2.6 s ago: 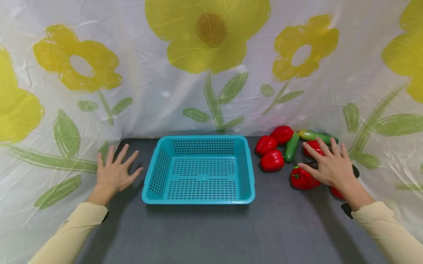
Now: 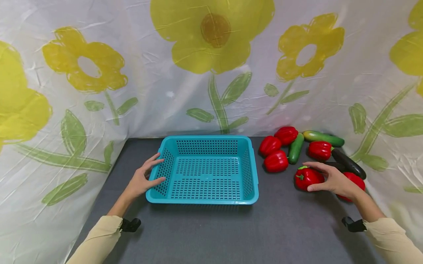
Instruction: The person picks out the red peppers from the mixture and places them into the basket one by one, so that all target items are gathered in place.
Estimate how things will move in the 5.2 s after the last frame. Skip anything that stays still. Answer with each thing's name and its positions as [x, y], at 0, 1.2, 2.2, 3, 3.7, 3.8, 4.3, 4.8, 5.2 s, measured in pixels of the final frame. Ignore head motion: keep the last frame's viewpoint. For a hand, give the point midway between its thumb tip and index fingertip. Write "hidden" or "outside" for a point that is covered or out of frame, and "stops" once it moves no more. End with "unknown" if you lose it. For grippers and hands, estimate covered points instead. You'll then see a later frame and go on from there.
red bell pepper: [309, 179] [308, 178] [289, 162] [261, 150] [239, 144] [237, 144] [224, 145] [205, 147] [195, 152]
right hand: [299, 174] [297, 176] [286, 157] [259, 144] [237, 139] [235, 139] [221, 138] [202, 141] [192, 146]

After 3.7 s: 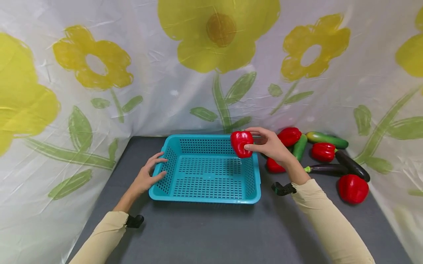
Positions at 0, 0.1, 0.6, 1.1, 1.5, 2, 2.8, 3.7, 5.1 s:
red bell pepper: [242, 144] [240, 144] [228, 144] [208, 146] [198, 151] [189, 156] [187, 161] stops
right hand: [240, 139] [238, 139] [225, 138] [206, 140] [196, 145] [186, 151] [186, 154] [204, 145] [276, 149]

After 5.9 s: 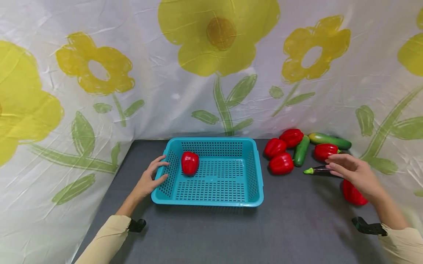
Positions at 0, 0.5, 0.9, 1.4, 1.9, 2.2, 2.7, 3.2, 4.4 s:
red bell pepper: [356, 190] [356, 190] [356, 190] [356, 190] [356, 189] [357, 189] [358, 182] [345, 173] [293, 158]
right hand: [322, 163] [345, 168] [352, 174] [347, 180] [343, 181] [344, 180] [344, 174] [335, 166] [289, 153]

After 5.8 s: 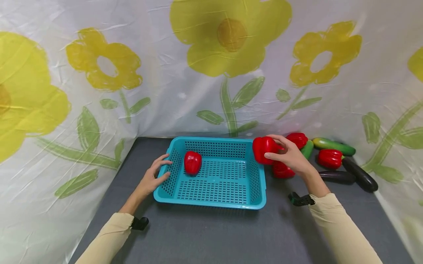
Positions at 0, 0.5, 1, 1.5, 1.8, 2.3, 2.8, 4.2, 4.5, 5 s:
red bell pepper: [265, 150] [249, 148] [233, 146] [221, 149] [217, 152] [211, 157] [211, 161] stops
right hand: [261, 145] [245, 143] [228, 141] [216, 144] [212, 146] [205, 151] [204, 155] [210, 155] [215, 154] [224, 153]

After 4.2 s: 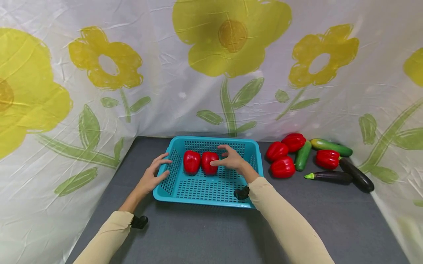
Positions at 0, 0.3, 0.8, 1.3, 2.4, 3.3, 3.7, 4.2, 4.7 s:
right hand: [210, 154] [215, 153] [223, 153] [241, 154] [295, 166] [293, 167] [285, 165] [281, 161] [281, 161]

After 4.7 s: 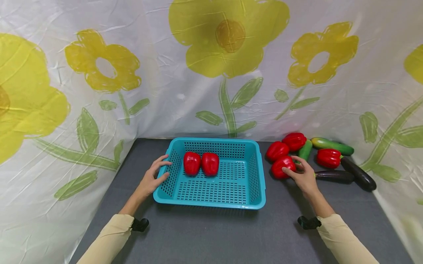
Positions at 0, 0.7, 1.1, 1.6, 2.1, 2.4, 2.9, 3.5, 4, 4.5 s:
red bell pepper: [284, 167] [287, 166] [286, 164] [285, 163] [279, 157] [271, 151] [250, 148] [230, 151] [224, 153] [225, 156]
right hand: [281, 161] [285, 159] [284, 157] [282, 156] [276, 149] [269, 144] [248, 141] [228, 143] [222, 146] [222, 148]

